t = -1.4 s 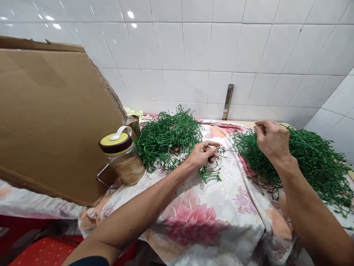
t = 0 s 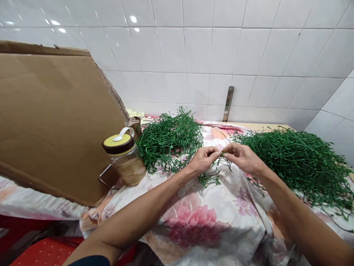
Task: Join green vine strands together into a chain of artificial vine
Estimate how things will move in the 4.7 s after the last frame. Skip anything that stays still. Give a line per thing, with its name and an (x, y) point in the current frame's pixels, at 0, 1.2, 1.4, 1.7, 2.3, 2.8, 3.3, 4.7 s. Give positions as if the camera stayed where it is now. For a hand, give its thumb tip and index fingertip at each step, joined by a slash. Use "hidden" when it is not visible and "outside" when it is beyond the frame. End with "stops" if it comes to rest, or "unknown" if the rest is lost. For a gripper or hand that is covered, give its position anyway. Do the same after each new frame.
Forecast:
left hand: (223, 152)/(218, 160) (222, 156)/(222, 154) (220, 156)/(219, 157) (218, 156)/(218, 159) (218, 147)/(215, 152) (221, 152)/(220, 155) (218, 155)/(219, 157) (218, 150)/(216, 155)
right hand: (224, 155)/(223, 154) (226, 156)/(223, 155) (225, 157)/(223, 158) (224, 159)/(222, 160) (244, 139)/(247, 138) (223, 153)/(222, 153) (223, 154)/(222, 156) (243, 138)/(244, 139)

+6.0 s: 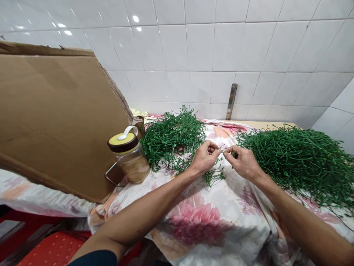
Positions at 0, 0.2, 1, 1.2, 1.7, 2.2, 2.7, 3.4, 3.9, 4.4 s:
left hand: (221, 152)/(218, 151) (220, 151)/(217, 152) (222, 152)/(219, 155) (221, 151)/(219, 156) (224, 149)/(219, 157) (222, 149)/(221, 153) (223, 153)/(224, 155) (221, 147)/(219, 152) (223, 157)/(222, 161) (221, 158)/(222, 161)
right hand: (225, 154)/(224, 155) (225, 154)/(224, 155) (225, 154)/(225, 155) (225, 154)/(224, 155) (224, 152)/(223, 155) (222, 150)/(226, 157) (217, 156)/(226, 163) (244, 140)/(245, 146) (223, 156)/(226, 160) (225, 158)/(226, 162)

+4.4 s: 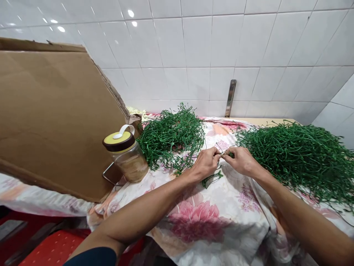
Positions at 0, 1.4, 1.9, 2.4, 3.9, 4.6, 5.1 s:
green artificial vine chain: (214, 171) (216, 162) (208, 160) (200, 159) (216, 155) (221, 155) (220, 150)
left hand: (220, 156)/(220, 159) (221, 147)/(221, 151) (211, 132)/(213, 141) (202, 127)/(206, 135) (224, 148)/(218, 149) (221, 148)/(220, 153) (219, 148)/(221, 147)
right hand: (224, 156)/(224, 159) (296, 118)/(297, 118) (251, 126)/(250, 126) (201, 178)/(199, 168) (224, 146)/(222, 142) (223, 147)/(221, 145) (223, 144)/(222, 143)

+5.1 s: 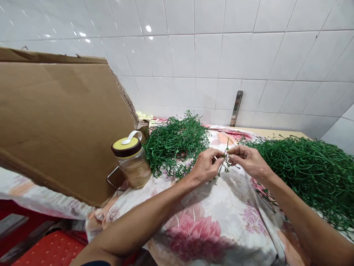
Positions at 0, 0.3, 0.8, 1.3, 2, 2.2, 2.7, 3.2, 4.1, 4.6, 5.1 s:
left hand: (224, 159)/(226, 158) (223, 158)/(223, 160) (225, 156)/(223, 161) (225, 152)/(220, 160) (225, 155)/(222, 159) (223, 155)/(222, 157) (223, 159)/(222, 161) (219, 159)/(219, 161) (230, 156)/(227, 161) (225, 156)/(224, 160) (224, 155)/(223, 160)
right hand: (228, 156)/(227, 154) (227, 157)/(226, 156) (228, 158)/(226, 158) (233, 156)/(227, 154) (229, 156)/(225, 155) (227, 158)/(225, 158) (228, 160)/(228, 164) (234, 155)/(233, 159) (228, 158)/(227, 158) stops

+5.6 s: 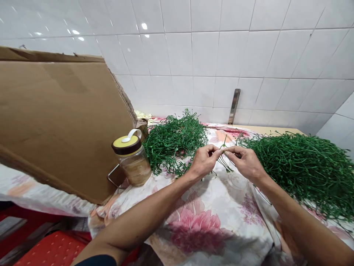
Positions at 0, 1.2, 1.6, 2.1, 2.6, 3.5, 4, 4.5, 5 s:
green artificial vine chain: (222, 158) (224, 157) (223, 159) (223, 153) (217, 158) (215, 156) (215, 158) (222, 160) (226, 160)
left hand: (223, 150)/(221, 156) (221, 152)/(221, 156) (223, 154)/(222, 158) (220, 156)/(220, 159) (222, 149)/(220, 152) (220, 148)/(217, 146) (220, 151)/(218, 147) (223, 155)/(224, 151) (226, 159)/(229, 155)
right hand: (225, 153)/(223, 153) (227, 155)/(225, 155) (227, 155)/(225, 156) (224, 155)/(224, 157) (244, 142)/(243, 143) (252, 138)/(249, 140) (238, 142)/(237, 150) (226, 154)/(226, 158) (228, 157)/(227, 160)

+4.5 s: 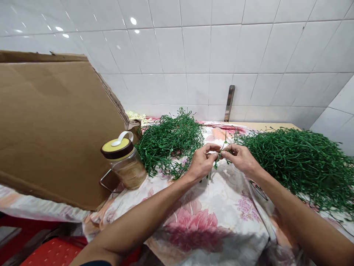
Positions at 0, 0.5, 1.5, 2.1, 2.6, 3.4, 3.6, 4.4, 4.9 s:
left hand: (219, 154)/(220, 150) (221, 158)/(224, 153) (223, 155)/(222, 158) (220, 157)/(219, 161) (224, 154)/(220, 157) stops

